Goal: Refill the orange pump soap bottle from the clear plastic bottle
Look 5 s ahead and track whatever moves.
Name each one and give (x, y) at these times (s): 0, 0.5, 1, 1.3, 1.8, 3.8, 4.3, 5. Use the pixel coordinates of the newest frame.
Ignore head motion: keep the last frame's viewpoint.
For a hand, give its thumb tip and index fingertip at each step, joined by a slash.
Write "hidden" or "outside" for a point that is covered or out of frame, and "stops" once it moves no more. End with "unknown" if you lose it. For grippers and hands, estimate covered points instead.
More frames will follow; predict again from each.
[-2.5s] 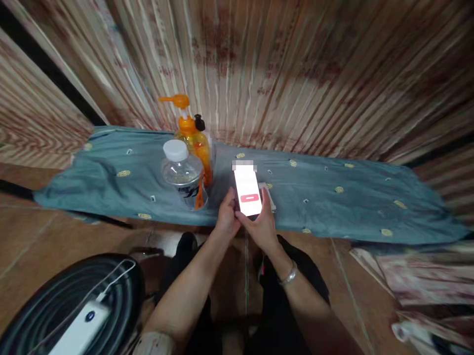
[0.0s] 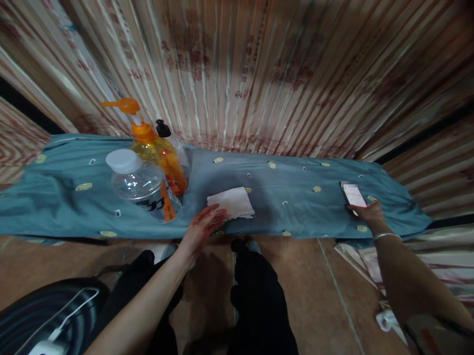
clear plastic bottle: (145, 191) (145, 191) (145, 191) (145, 191) (145, 191) hidden (156, 194) (155, 191)
white bottle cap: (124, 161) (124, 161) (124, 161) (124, 161) (124, 161) (115, 165) (99, 146) (284, 212)
left hand: (218, 210)/(219, 206) (218, 209)/(219, 205) (221, 208)/(221, 204) (224, 212)/(225, 209) (222, 227)/(223, 209) unknown

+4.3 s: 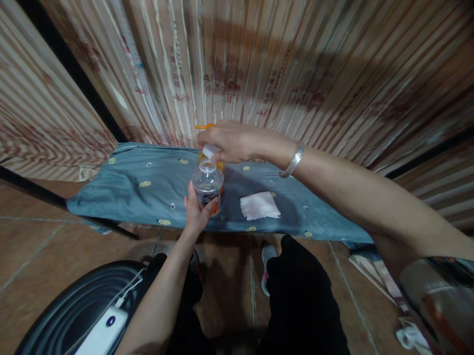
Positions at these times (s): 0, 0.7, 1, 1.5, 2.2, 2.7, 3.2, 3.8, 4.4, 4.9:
white bottle cap: (210, 152) (306, 213) stops
orange soap bottle: (219, 166) (219, 166) (219, 166) (219, 166) (226, 168) (254, 181) (255, 186) stops
orange pump with tube: (204, 127) (204, 127) (204, 127) (204, 127) (235, 135) (273, 141) (275, 155) stops
left hand: (217, 197)/(197, 177) (216, 198)/(192, 178) (217, 199)/(190, 178) (218, 200)/(193, 180) (240, 225)/(232, 201) (256, 199)/(229, 176) (263, 198)/(248, 183) stops
right hand: (202, 155)/(204, 152) (301, 213)/(305, 208) (301, 213)/(305, 206) (233, 173)/(237, 155) (226, 149)/(229, 144) (261, 155)/(261, 149) (262, 166)/(267, 164) (261, 172)/(262, 163) (261, 168)/(266, 163) (263, 169)/(262, 167)

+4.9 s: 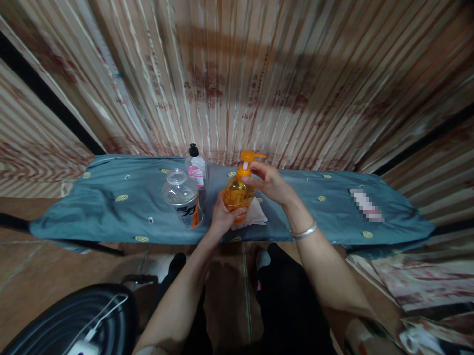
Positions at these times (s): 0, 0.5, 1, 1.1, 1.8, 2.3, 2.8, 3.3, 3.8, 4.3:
orange pump with tube: (246, 164) (247, 164) (247, 165) (247, 165) (248, 164) (297, 109) (337, 70) (334, 73) (328, 75) (326, 71)
right hand: (238, 179)/(240, 175) (240, 178)/(240, 167) (237, 177)/(240, 168) (233, 177)/(243, 165) (235, 177)/(244, 174) (286, 118)/(288, 115) (328, 78)/(323, 83) (329, 79)/(326, 81) (323, 81)/(320, 84) (314, 82)/(312, 80)

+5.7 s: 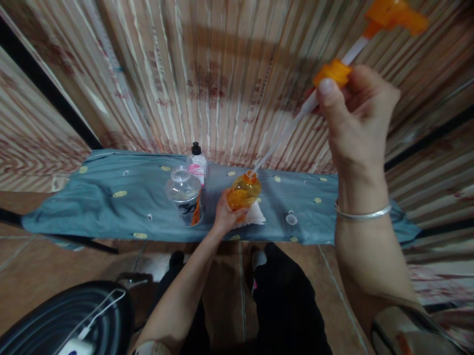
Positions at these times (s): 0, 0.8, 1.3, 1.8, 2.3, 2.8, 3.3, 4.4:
orange pump with tube: (332, 76) (400, 71) (286, 167) (280, 186) stops
left hand: (248, 209)/(233, 191) (247, 209)/(233, 192) (245, 209)/(231, 191) (245, 209)/(230, 190) (244, 212)/(224, 188) (237, 219)/(220, 195) (194, 234)/(187, 228) (200, 221)/(184, 210)
right hand: (326, 82)/(323, 87) (408, 72)/(385, 85) (286, 167)/(284, 160) (283, 185)/(276, 181) (259, 199)/(258, 184) (232, 212)/(236, 198) (232, 213)/(244, 202) (242, 214)/(259, 192)

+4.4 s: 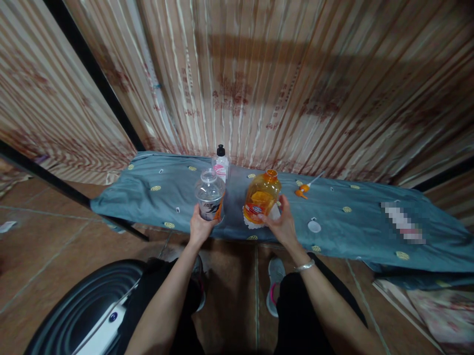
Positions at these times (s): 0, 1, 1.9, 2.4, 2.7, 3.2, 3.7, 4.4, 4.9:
clear plastic bottle: (210, 197) (232, 202) (222, 203) (223, 204) (224, 205) (217, 205) stops
orange soap bottle: (262, 196) (271, 186) (262, 197) (267, 192) (267, 192) (264, 193) (261, 195) (263, 195) (265, 196)
left hand: (220, 217)/(206, 206) (197, 212)/(214, 205) (195, 211)/(210, 209) (199, 212)/(209, 210) (199, 215)/(208, 211) (192, 216)/(199, 211) (192, 216)/(197, 211) (187, 216)/(190, 208) (200, 231)/(183, 204)
right hand: (261, 214)/(279, 194) (220, 207)/(237, 177) (259, 204)/(272, 182) (257, 203)/(268, 193) (257, 204)/(269, 194) (255, 207)/(266, 194) stops

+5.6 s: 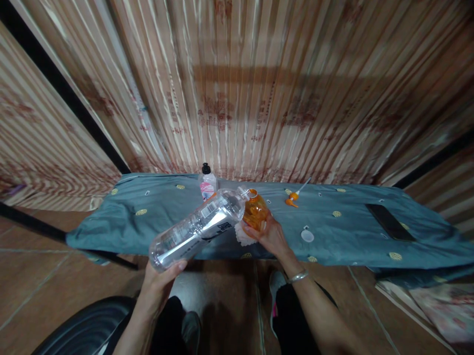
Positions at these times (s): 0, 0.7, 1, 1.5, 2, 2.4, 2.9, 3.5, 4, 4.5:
left hand: (189, 259)/(173, 228) (182, 259)/(168, 231) (182, 259)/(170, 231) (181, 258)/(169, 231) (182, 260)/(168, 231) (181, 259)/(166, 231) (179, 260)/(163, 232) (179, 261)/(163, 234) (179, 259)/(160, 232) (177, 261)/(156, 229)

